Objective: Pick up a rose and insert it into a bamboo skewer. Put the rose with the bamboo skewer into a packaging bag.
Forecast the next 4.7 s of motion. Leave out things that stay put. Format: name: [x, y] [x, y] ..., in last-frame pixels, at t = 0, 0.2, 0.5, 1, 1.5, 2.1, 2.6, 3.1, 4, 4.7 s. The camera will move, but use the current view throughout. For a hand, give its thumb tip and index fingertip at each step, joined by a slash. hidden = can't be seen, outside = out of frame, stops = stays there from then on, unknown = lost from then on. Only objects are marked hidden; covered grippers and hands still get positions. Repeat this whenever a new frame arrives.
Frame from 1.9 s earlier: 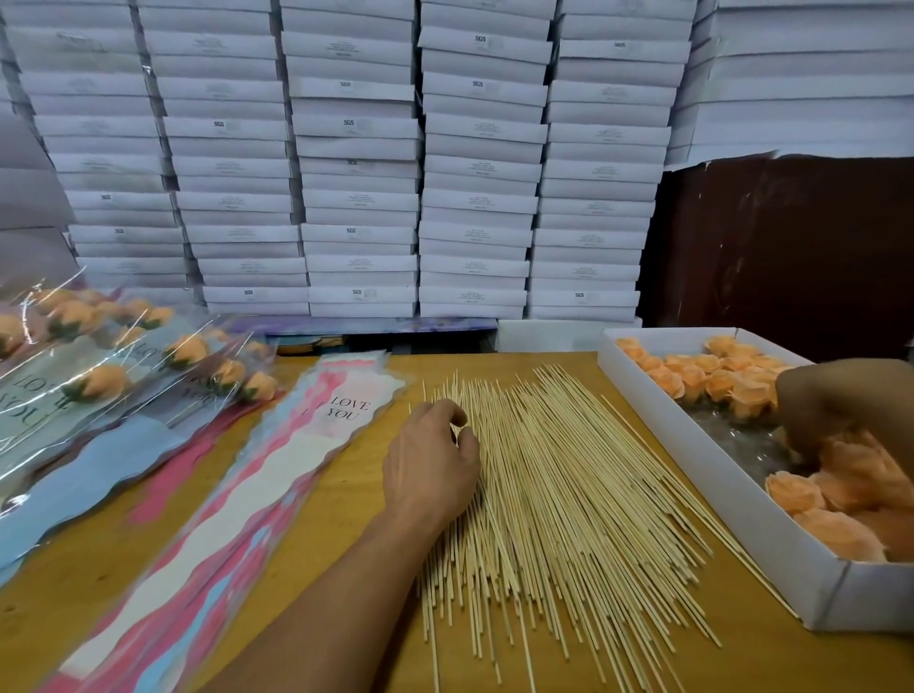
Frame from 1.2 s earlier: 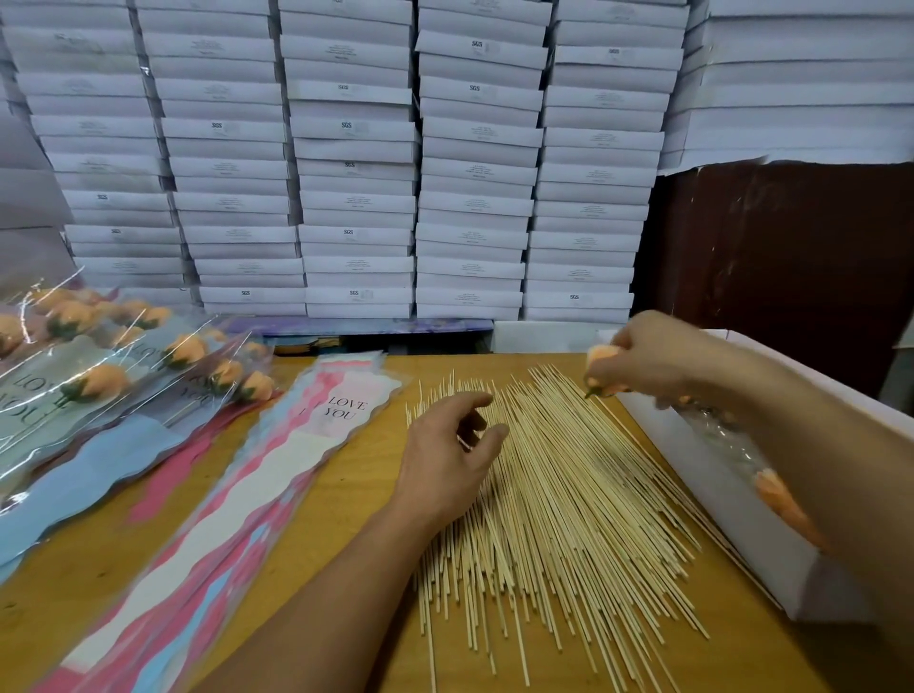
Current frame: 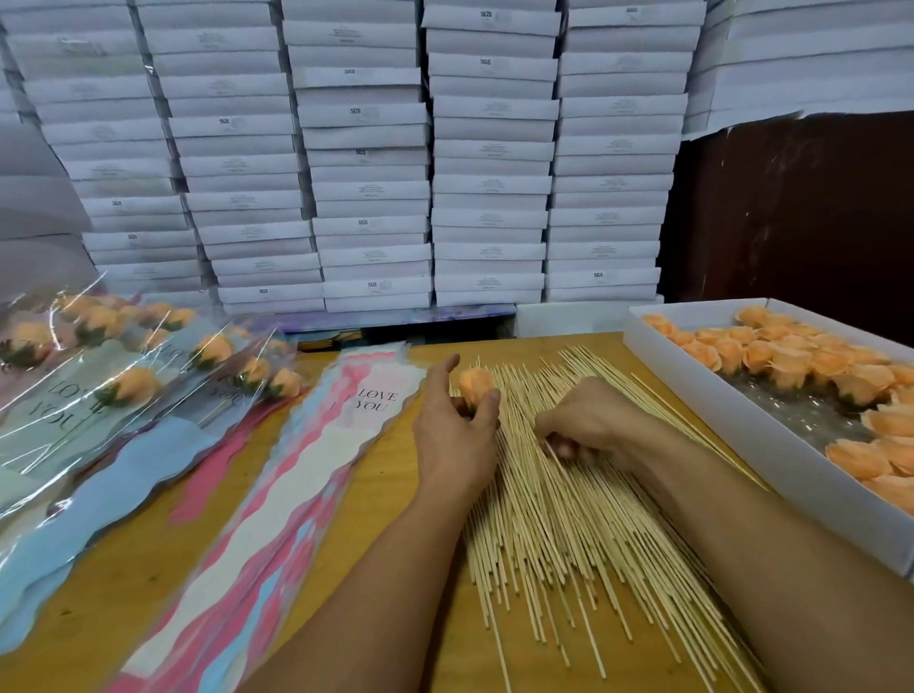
orange rose head: [476, 386] [463, 380] [451, 384] [437, 364] [440, 357] [440, 358] [441, 369] [447, 377] [480, 364] [517, 351]
bamboo skewer: [583, 522] [608, 500] [602, 515] [588, 535] [592, 529] [592, 525] [597, 528] [587, 545] [596, 519] [574, 525]
pale green LOVE YOU bag: [286, 493] [286, 493] [286, 493] [286, 493] [286, 493] [286, 493] [286, 493] [286, 493] [334, 479] [347, 562]
left hand: [493, 384]/[460, 348] [477, 379]/[451, 345] [455, 374]/[443, 363] [433, 352]/[445, 356] [438, 348]/[448, 353] [438, 351]/[449, 354] [435, 361]/[435, 353] [442, 367]/[445, 362] [381, 429]/[364, 430] [402, 410]/[394, 436]
right hand: [540, 432]/[548, 444] [555, 425]/[536, 418] [503, 400]/[490, 412] [470, 411]/[438, 367] [489, 419]/[449, 358] [486, 417]/[448, 361] [486, 420]/[458, 369] [476, 417]/[456, 382] [506, 405]/[486, 415] [494, 393]/[500, 414]

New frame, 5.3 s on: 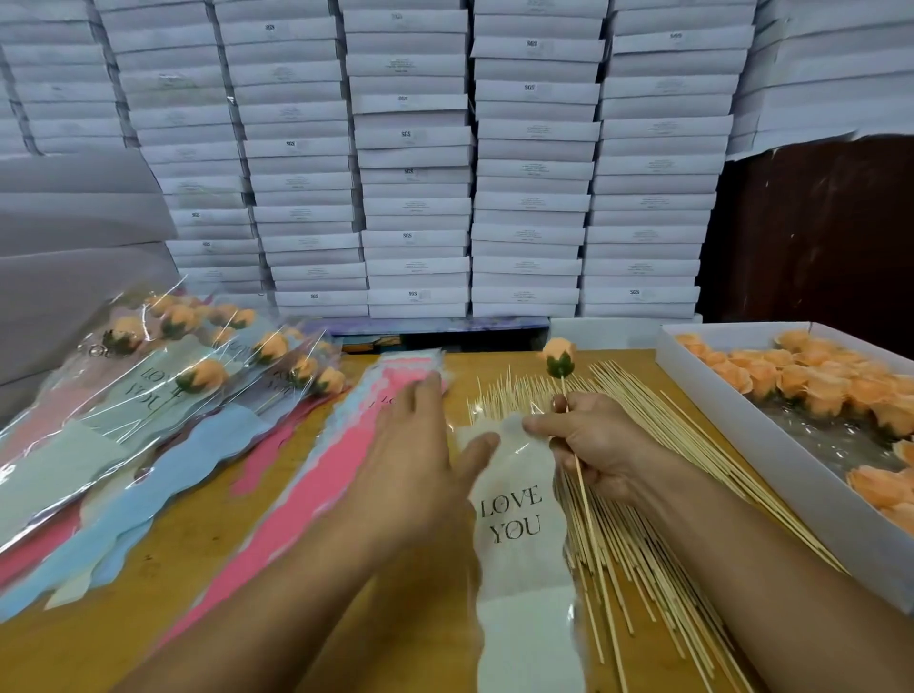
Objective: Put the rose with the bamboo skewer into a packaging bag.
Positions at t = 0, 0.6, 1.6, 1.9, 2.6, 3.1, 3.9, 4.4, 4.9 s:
orange rose head: [558, 357] [568, 367] [575, 372] [569, 370] [555, 365] [548, 368] [609, 361] [577, 357] [524, 344]
bamboo skewer: [591, 532] [576, 539] [575, 543] [575, 546] [577, 547] [629, 525] [545, 476] [523, 486] [499, 526]
pale green LOVE YOU bag: [523, 579] [519, 577] [525, 580] [533, 582] [527, 602] [530, 632] [462, 688] [474, 669] [505, 634]
left hand: [499, 425]/[445, 361] [488, 413]/[487, 399] [482, 433]/[477, 412] [494, 442]/[476, 428] [482, 440]/[471, 439] [491, 471]/[481, 462] [517, 567]/[515, 554] [525, 519]/[525, 508] [504, 455]/[499, 451]
right hand: [519, 420]/[538, 420] [513, 420]/[548, 415] [518, 429]/[547, 420] [513, 429]/[545, 416] [500, 443]/[536, 428] [544, 387]/[540, 421] [587, 408]/[566, 395] [547, 404]/[531, 406] [504, 420]/[487, 427]

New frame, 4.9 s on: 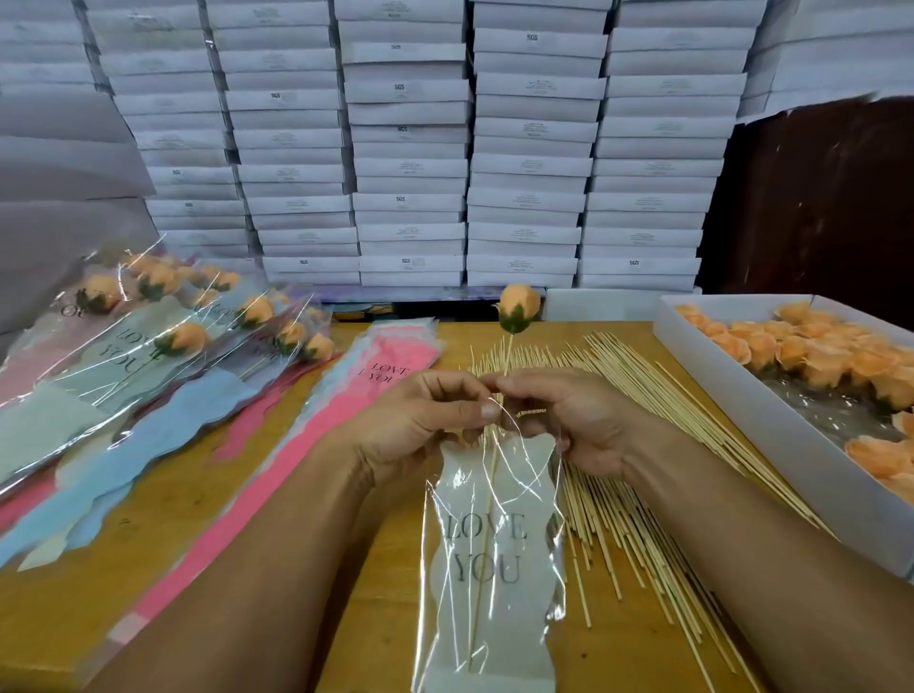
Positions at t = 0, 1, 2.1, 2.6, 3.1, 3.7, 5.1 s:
orange rose head: [518, 307] [520, 378] [527, 408] [537, 361] [455, 299] [495, 284] [113, 219]
bamboo skewer: [488, 493] [514, 540] [523, 550] [520, 483] [441, 421] [475, 404] outside
pale green LOVE YOU bag: [490, 600] [500, 605] [502, 564] [488, 529] [427, 477] [457, 466] outside
left hand: [495, 421]/[490, 416] [509, 426]/[501, 417] [504, 371]/[495, 373] [514, 468]/[535, 458] [461, 382]/[463, 386] [476, 354]/[480, 378] [29, 367]/outside
right hand: [495, 386]/[478, 393] [518, 363]/[502, 366] [510, 390]/[514, 386] [538, 343]/[552, 331] [464, 449]/[465, 479] [473, 405]/[477, 417] [494, 384]/[481, 393]

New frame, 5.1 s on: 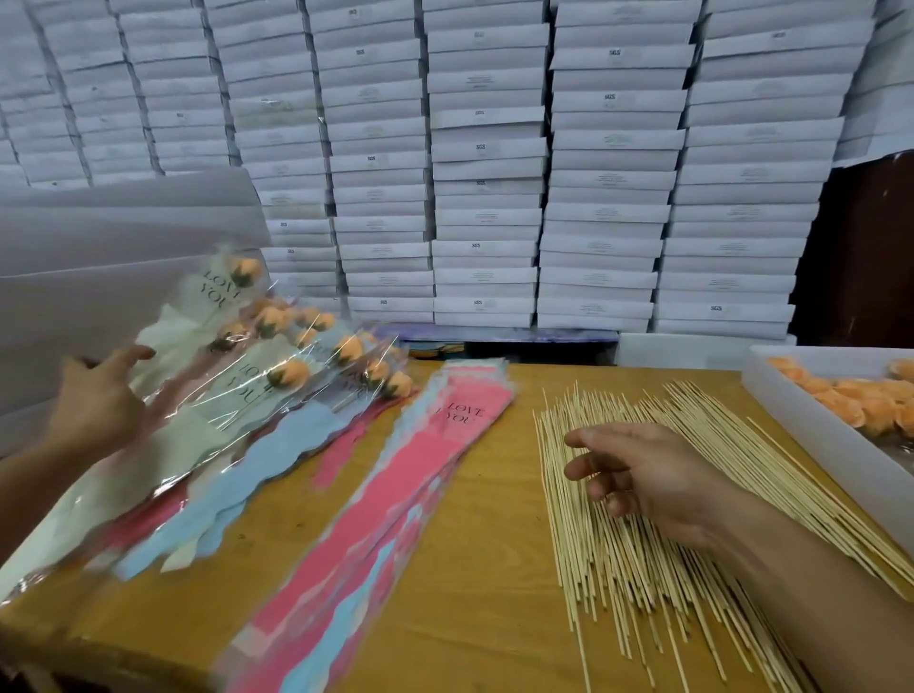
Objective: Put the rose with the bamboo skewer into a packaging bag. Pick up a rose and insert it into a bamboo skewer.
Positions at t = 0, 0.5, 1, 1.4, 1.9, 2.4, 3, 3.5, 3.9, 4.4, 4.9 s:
orange rose head: [244, 270] [255, 281] [264, 290] [264, 298] stops
bamboo skewer: [154, 379] [173, 377] [189, 375] [188, 381] hidden hidden hidden hidden hidden hidden hidden
pale green LOVE YOU bag: [121, 421] [139, 423] [154, 423] [151, 427] [327, 320] stops
orange rose head: hidden hidden hidden hidden hidden hidden hidden [829, 395] [839, 395] [707, 392] [610, 415]
wrapped rose in pale green sleeve: [200, 426] [200, 426] [214, 462] [216, 488] [256, 466] stops
right hand: [577, 435]/[563, 442] [575, 436]/[562, 442] [579, 433]/[563, 439] [578, 434]/[563, 439] [583, 440]/[573, 442] [612, 441]/[598, 432] [834, 399]/[809, 362] [817, 402]/[810, 401] [840, 399]/[848, 407] [690, 363]/[697, 392] [649, 389]/[650, 424]

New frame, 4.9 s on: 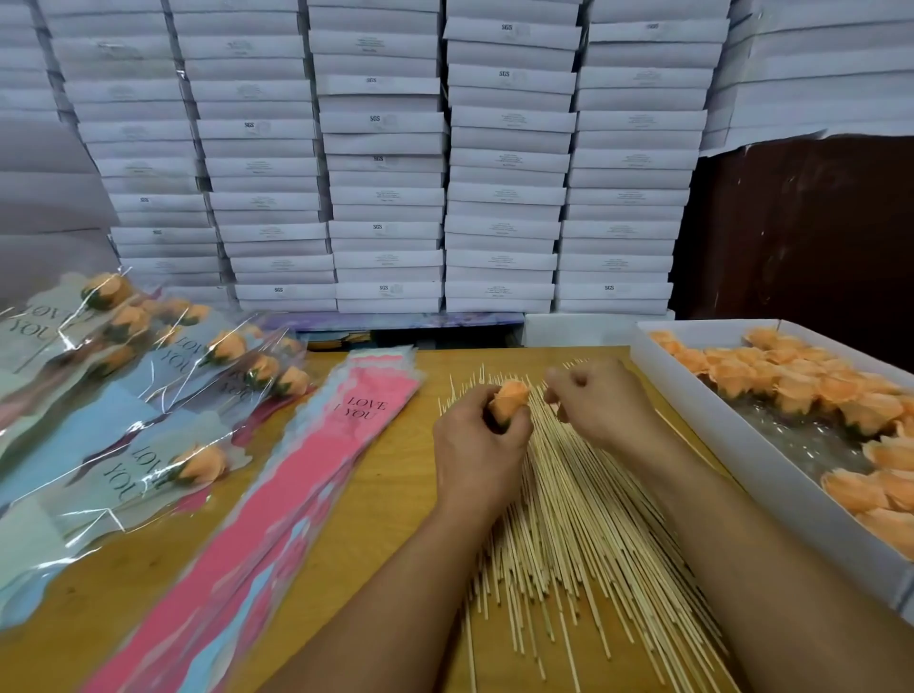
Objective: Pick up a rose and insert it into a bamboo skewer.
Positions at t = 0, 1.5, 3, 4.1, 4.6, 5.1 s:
orange rose head: [507, 400] [456, 387] [428, 376] [432, 375] [427, 382] [435, 386]
bamboo skewer: hidden [569, 494] [610, 541] [616, 546] [600, 555] [600, 552]
left hand: [522, 403]/[517, 404] [451, 385]/[451, 374] [426, 367]/[441, 371] [431, 370]/[436, 370] [425, 377]/[416, 370] [436, 374]/[428, 372]
right hand: [545, 371]/[546, 405] [519, 403]/[500, 415] [499, 444]/[440, 384] [499, 440]/[447, 383] [488, 440]/[442, 384] [482, 435]/[452, 398]

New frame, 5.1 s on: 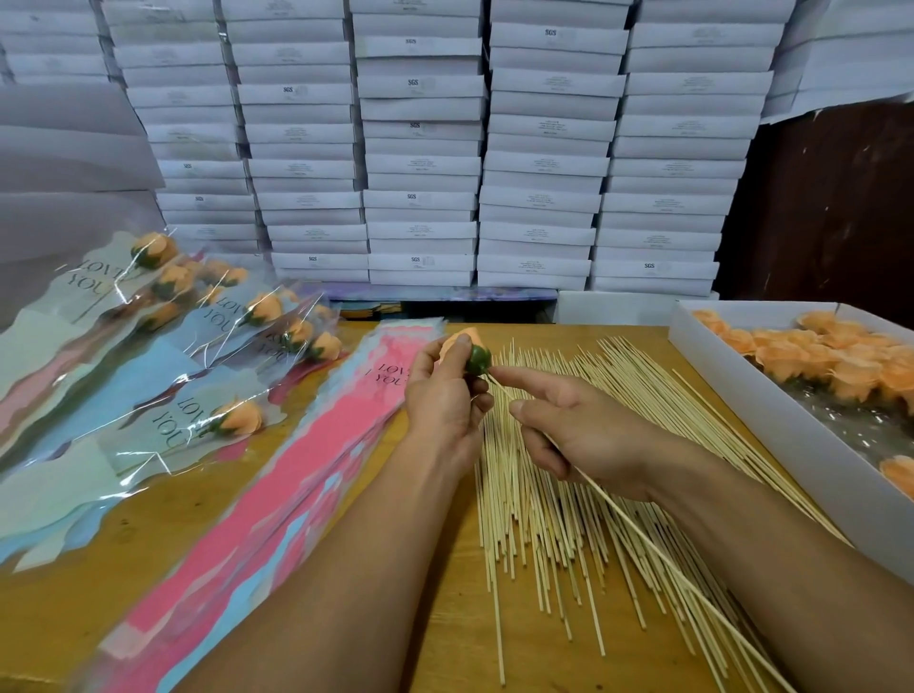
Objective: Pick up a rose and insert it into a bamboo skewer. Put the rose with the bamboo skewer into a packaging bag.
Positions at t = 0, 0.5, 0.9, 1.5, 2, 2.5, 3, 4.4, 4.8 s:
orange rose head: [467, 353] [474, 352] [490, 334] [496, 330] [519, 331] [571, 318] [546, 321] [562, 315] [526, 321]
bamboo skewer: [631, 524] [627, 524] [604, 502] [599, 496] [590, 500] [618, 506] [623, 498] [632, 512] [649, 508]
pink LOVE YOU bag: [303, 460] [303, 460] [303, 460] [341, 455] [325, 487] [522, 538] [526, 548] [526, 583] [494, 603]
left hand: [468, 341]/[460, 338] [468, 339]/[471, 349] [467, 349]/[460, 344] [397, 398]/[389, 382] [399, 380]/[377, 411] [519, 487]/[521, 463] [505, 369]/[465, 350] [472, 408]/[478, 403] [493, 426]/[499, 425]
right hand: [514, 401]/[484, 364] [517, 398]/[500, 422] [527, 384]/[506, 406] [532, 383]/[511, 402] [541, 386]/[519, 398] [540, 386]/[556, 385] [526, 400]/[553, 394] [519, 398]/[566, 389] [525, 385]/[544, 399]

